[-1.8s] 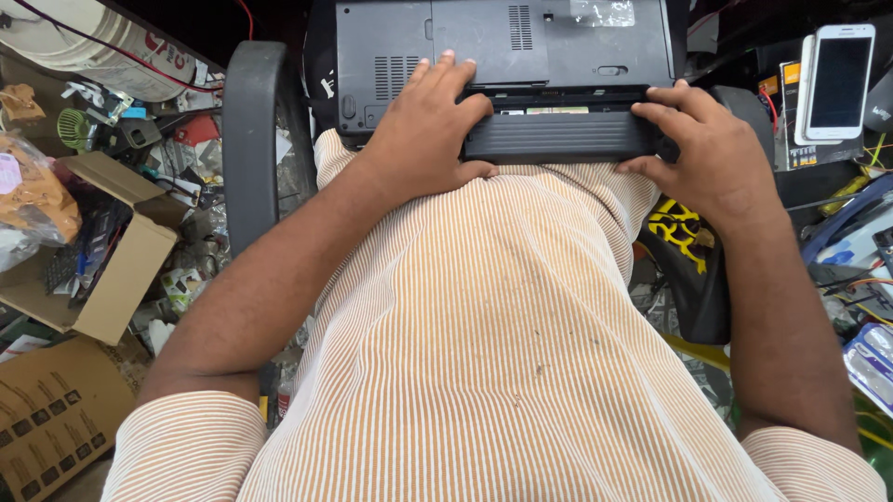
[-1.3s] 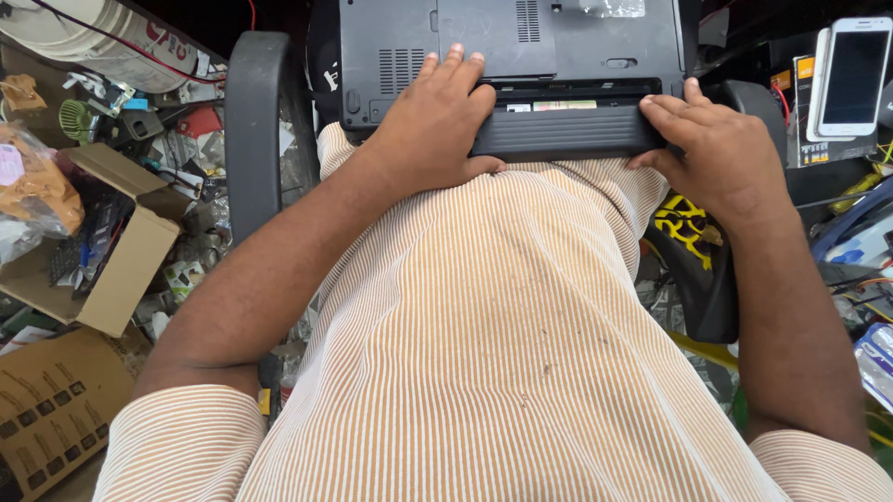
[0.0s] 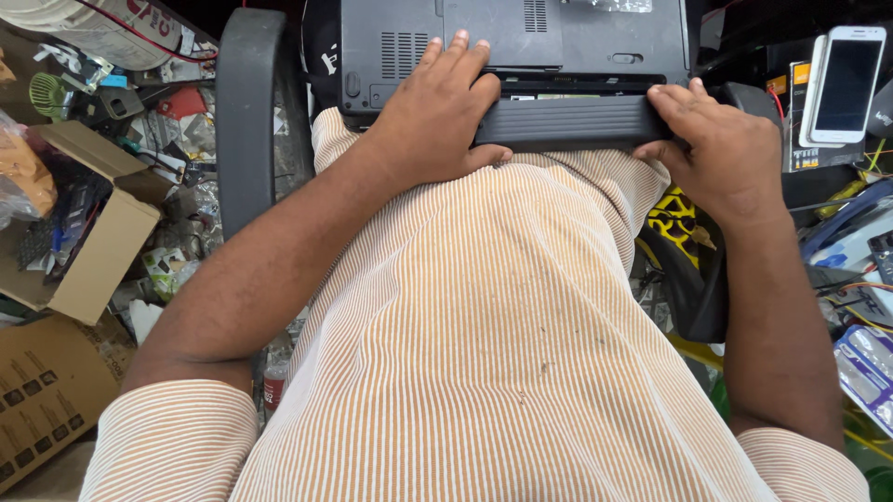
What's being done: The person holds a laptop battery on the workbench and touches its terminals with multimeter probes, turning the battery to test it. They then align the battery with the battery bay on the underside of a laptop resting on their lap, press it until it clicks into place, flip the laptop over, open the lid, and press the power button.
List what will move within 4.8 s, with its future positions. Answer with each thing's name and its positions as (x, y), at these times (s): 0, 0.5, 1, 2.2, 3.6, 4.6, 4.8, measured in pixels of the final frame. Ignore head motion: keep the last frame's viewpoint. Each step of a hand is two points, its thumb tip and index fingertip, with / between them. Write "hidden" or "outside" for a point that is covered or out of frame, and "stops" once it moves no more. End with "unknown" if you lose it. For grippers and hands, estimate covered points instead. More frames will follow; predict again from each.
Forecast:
Dell laptop with blue lid: (513, 47) (514, 49) (512, 44) (513, 48) (504, 30) (503, 58) (503, 112)
black ribbed laptop battery: (572, 121) (572, 128) (569, 130) (576, 122) (557, 115) (553, 154) (540, 197)
left hand: (509, 159)/(488, 85) (506, 161)/(481, 87) (507, 161)/(481, 92) (506, 154)/(482, 87) (427, 84)/(447, 39) (355, 128)/(374, 71) (300, 153)/(332, 92)
right hand: (634, 154)/(661, 95) (633, 162)/(668, 71) (632, 168)/(696, 44) (639, 151)/(701, 48) (645, 155)/(631, 53) (677, 215)/(775, 81) (672, 261)/(803, 140)

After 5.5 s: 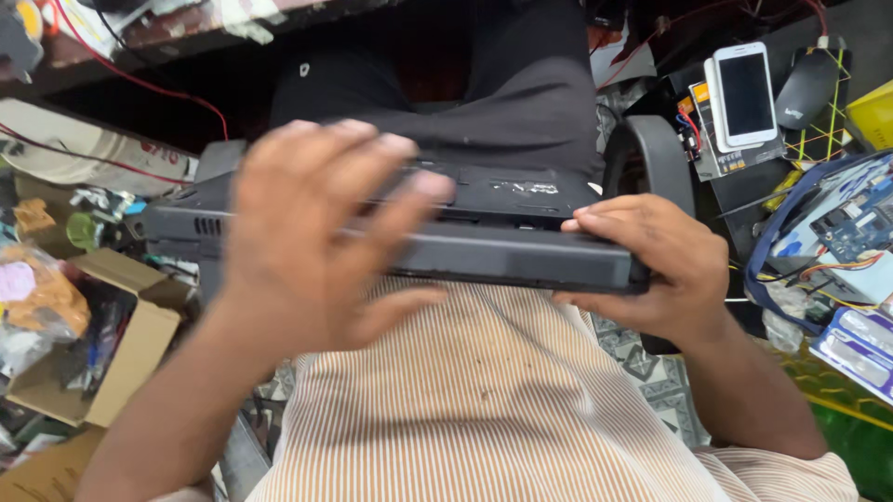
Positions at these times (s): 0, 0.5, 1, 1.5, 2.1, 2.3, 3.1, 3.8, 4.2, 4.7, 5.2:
Dell laptop with blue lid: (467, 195) (383, 198) (374, 194) (388, 197) (394, 200) (391, 199) (387, 189) (434, 187) (452, 185) (440, 176) (448, 164)
black ribbed laptop battery: (488, 257) (482, 266) (478, 267) (454, 285) (461, 284) (475, 276) (498, 244) (519, 224) (533, 212) (535, 212) (540, 204)
left hand: (453, 283)/(429, 166) (543, 253)/(509, 237) (526, 242)/(512, 215) (508, 266)/(503, 234) (523, 264)/(516, 235) (518, 254)/(516, 227) (566, 229)/(537, 186) (385, 241)/(379, 189) (379, 235)/(387, 185) (379, 216)/(394, 173) (398, 211)/(396, 160)
right hand: (557, 293)/(584, 214) (573, 311)/(625, 217) (578, 317)/(629, 217) (567, 312)/(627, 216) (562, 326)/(631, 214) (567, 319)/(642, 199) (635, 287)/(692, 175) (693, 257)/(681, 204) (685, 239)/(684, 192) (748, 250)/(703, 187) (734, 247)/(708, 184)

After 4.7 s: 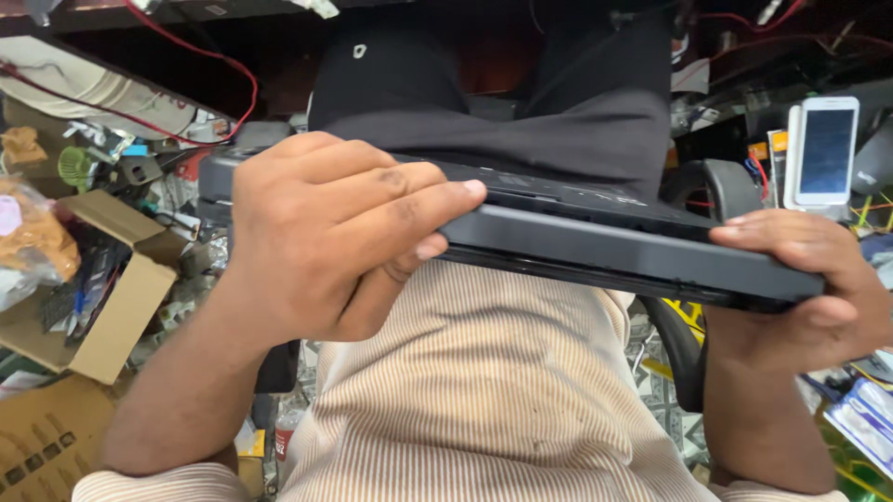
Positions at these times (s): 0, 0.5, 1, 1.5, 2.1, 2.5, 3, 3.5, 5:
Dell laptop with blue lid: (505, 188) (523, 181) (525, 175) (519, 182) (510, 185) (512, 183) (497, 189) (501, 197) (487, 235)
black ribbed laptop battery: (607, 248) (620, 245) (632, 245) (620, 261) (611, 262) (605, 262) (590, 255) (590, 245) (568, 324)
left hand: (440, 232)/(468, 189) (465, 233)/(476, 177) (460, 216)/(478, 188) (460, 234)/(468, 222) (464, 242)/(462, 226) (454, 241)/(459, 220) (467, 254)/(449, 211) (457, 239)/(444, 217) (490, 373)/(465, 277)
right hand: (830, 327)/(782, 242) (822, 325)/(798, 246) (821, 333)/(830, 257) (810, 331)/(872, 260) (860, 348)/outside (822, 321)/outside (809, 292)/(763, 262) (768, 271)/(755, 256) (614, 356)/(673, 301)

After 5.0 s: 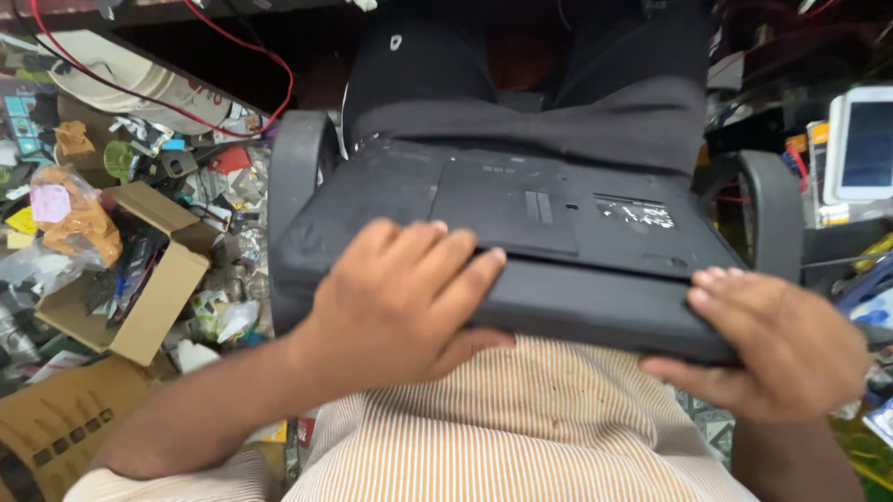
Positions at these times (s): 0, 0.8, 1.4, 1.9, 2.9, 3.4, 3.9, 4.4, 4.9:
Dell laptop with blue lid: (513, 216) (520, 137) (517, 142) (517, 127) (518, 120) (530, 178) (441, 122) (568, 110) (545, 120)
black ribbed laptop battery: (593, 307) (554, 238) (550, 246) (553, 216) (537, 203) (599, 228) (636, 135) (645, 85) (651, 101)
left hand: (514, 350)/(492, 255) (496, 264)/(486, 162) (471, 267)/(494, 165) (476, 242)/(495, 151) (477, 180)/(498, 143) (466, 263)/(494, 187) (562, 145)/(585, 58) (635, 141)/(587, 64) (635, 141)/(594, 76)
right hand: (640, 343)/(704, 288) (596, 275)/(647, 175) (590, 284)/(636, 193) (595, 248)/(631, 170) (584, 231)/(591, 170) (683, 298)/(712, 206) (667, 195)/(724, 95) (589, 158)/(710, 112) (589, 163)/(719, 126)

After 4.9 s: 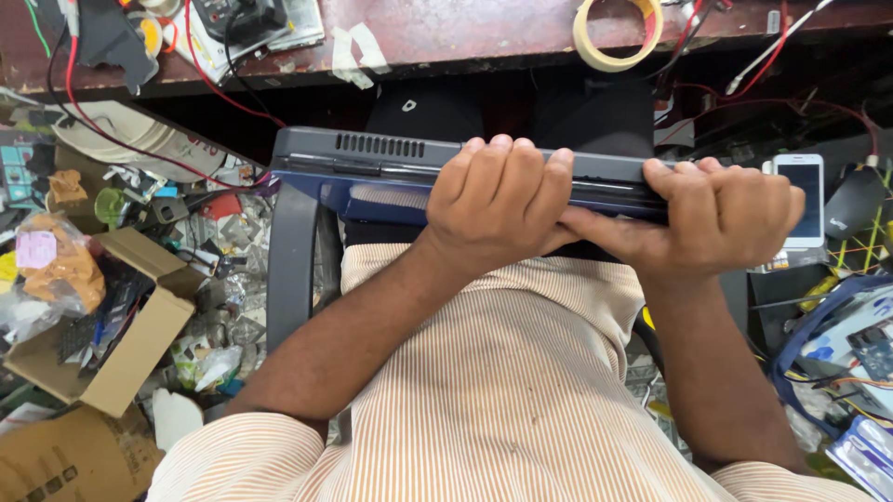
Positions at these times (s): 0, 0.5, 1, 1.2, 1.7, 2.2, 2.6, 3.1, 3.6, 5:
Dell laptop with blue lid: (516, 181) (523, 244) (500, 257) (503, 267) (484, 293) (491, 296) (491, 296) (489, 289) (480, 289) (477, 285)
black ribbed laptop battery: (603, 167) (594, 244) (552, 306) (555, 317) (533, 369) (540, 364) (547, 364) (543, 363) (529, 376) (569, 377)
left hand: (591, 200)/(554, 148) (566, 278)/(531, 220) (504, 322)/(447, 267) (507, 333)/(446, 280) (472, 415)/(440, 328) (443, 400)/(402, 297) (413, 388)/(405, 302) (455, 396)/(407, 300) (494, 414)/(428, 322) (561, 424)/(565, 353)
right hand: (556, 217)/(662, 186) (574, 295)/(675, 254) (781, 350)/(723, 296) (714, 363)/(700, 313) (610, 405)/(656, 327) (626, 408)/(665, 306) (647, 406)/(660, 315) (610, 406)/(650, 306) (589, 422)/(625, 350) (589, 428)/(609, 346)

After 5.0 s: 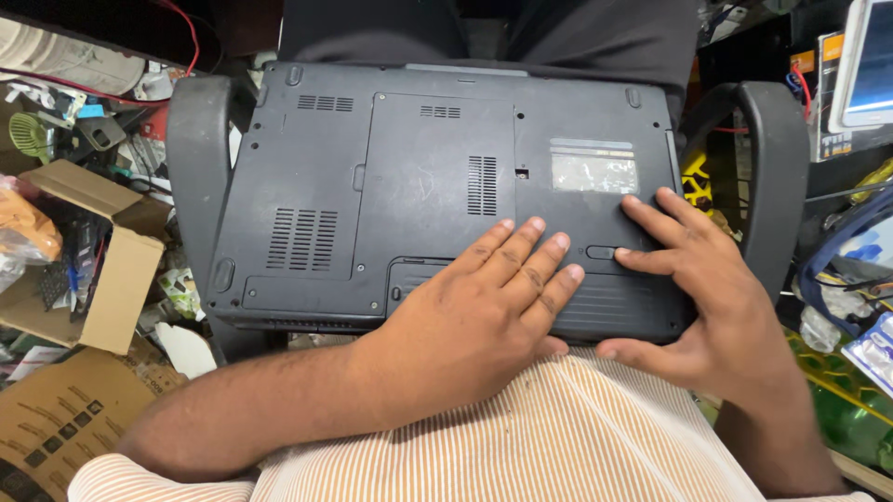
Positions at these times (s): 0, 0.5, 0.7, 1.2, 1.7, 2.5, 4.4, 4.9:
Dell laptop with blue lid: (453, 195) (455, 191) (458, 191) (510, 233) (478, 79) (472, 58) (467, 45) (477, 72)
black ribbed laptop battery: (572, 300) (554, 298) (524, 295) (599, 215) hidden hidden hidden hidden
left hand: (563, 358)/(568, 272) (527, 354)/(522, 239) (395, 332)/(421, 233) (270, 254)/(294, 207) outside (470, 202)/(499, 98) unknown
right hand: (596, 354)/(623, 259) (613, 359)/(698, 195) (611, 355)/(641, 247) (749, 249)/(892, 202) outside (609, 37)/outside (512, 78)/(491, 37) (500, 49)/(478, 6)

